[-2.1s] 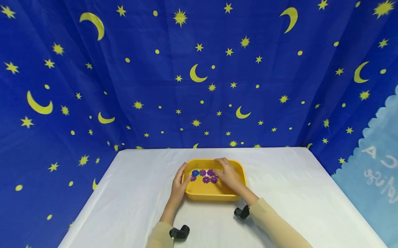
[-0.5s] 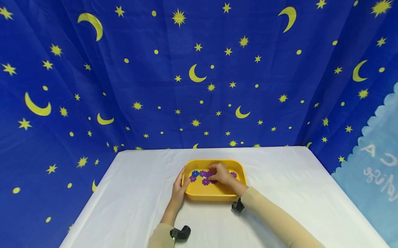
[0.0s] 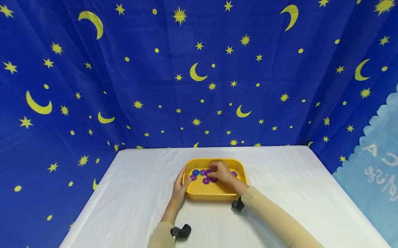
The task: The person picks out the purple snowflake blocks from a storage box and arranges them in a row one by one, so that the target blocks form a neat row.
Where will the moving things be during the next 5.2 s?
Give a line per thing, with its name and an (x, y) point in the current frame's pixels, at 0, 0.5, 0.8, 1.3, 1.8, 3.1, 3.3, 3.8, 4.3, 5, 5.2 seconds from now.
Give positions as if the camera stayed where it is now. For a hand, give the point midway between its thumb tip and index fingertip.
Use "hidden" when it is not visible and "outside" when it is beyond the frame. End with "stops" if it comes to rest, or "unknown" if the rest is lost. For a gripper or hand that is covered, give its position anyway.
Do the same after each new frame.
purple snowflake block: (208, 172) (209, 166) (213, 164) (224, 159) (236, 158) (249, 168) (249, 170) (249, 174) stops
right hand: (206, 171) (206, 166) (210, 164) (222, 160) (234, 158) (247, 168) (248, 170) (248, 175) (249, 173) (242, 161) (236, 161)

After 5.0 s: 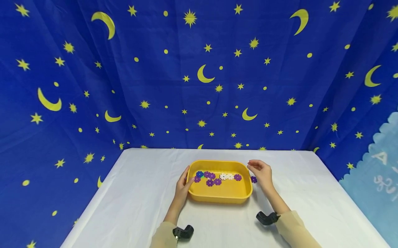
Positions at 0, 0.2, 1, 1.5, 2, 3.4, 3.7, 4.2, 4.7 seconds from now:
purple snowflake block: (238, 178) (238, 178) (233, 178) (230, 178) (229, 178) (231, 167) (238, 165) (247, 166) (258, 168)
right hand: (247, 164) (241, 164) (230, 172) (228, 178) (226, 179) (228, 167) (236, 165) (245, 165) (256, 168)

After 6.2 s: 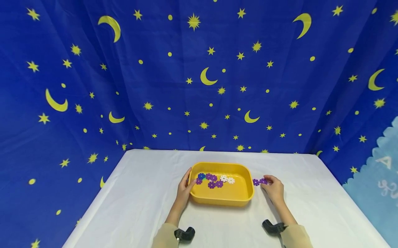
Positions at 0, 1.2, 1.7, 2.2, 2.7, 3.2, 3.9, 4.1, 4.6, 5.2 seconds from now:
purple snowflake block: (220, 184) (220, 184) (220, 184) (220, 184) (220, 184) (220, 184) (220, 185) (220, 185) (220, 182) (222, 175)
right hand: (262, 181) (255, 170) (243, 166) (229, 168) (224, 171) (218, 179) (217, 184) (216, 184) (217, 179) (220, 173)

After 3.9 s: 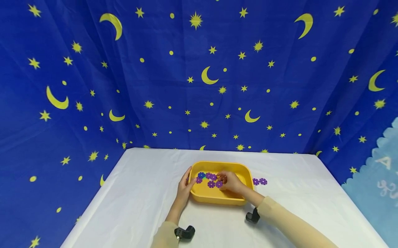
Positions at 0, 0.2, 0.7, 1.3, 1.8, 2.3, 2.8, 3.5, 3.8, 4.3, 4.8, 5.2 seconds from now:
purple snowflake block: (220, 184) (220, 184) (220, 181) (222, 174) (229, 168) (238, 168) (245, 169) (260, 170) (265, 173) (269, 178) stops
right hand: (217, 183) (216, 183) (217, 179) (221, 172) (228, 168) (237, 168) (244, 168) (259, 169) (265, 172) (268, 178) (271, 178) (274, 176)

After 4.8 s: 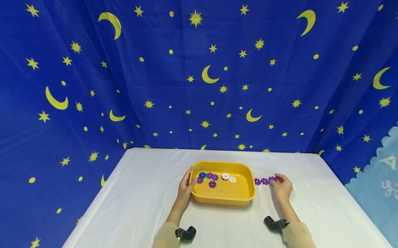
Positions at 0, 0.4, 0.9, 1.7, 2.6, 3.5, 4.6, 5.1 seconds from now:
right hand: (273, 178) (276, 175) (271, 169) (248, 162) (224, 167) (209, 180) (209, 186) (210, 184)

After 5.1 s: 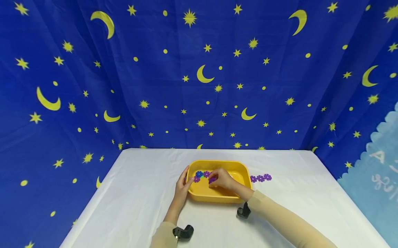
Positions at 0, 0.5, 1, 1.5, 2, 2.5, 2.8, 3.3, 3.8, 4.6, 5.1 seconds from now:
purple snowflake block: (212, 180) (212, 179) (212, 174) (217, 169) (224, 166) (237, 164) (244, 163) (255, 165) (266, 168) (277, 176) (276, 178)
right hand: (207, 183) (207, 181) (208, 175) (213, 169) (220, 167) (233, 165) (241, 163) (251, 164) (262, 167) (274, 176) (278, 176)

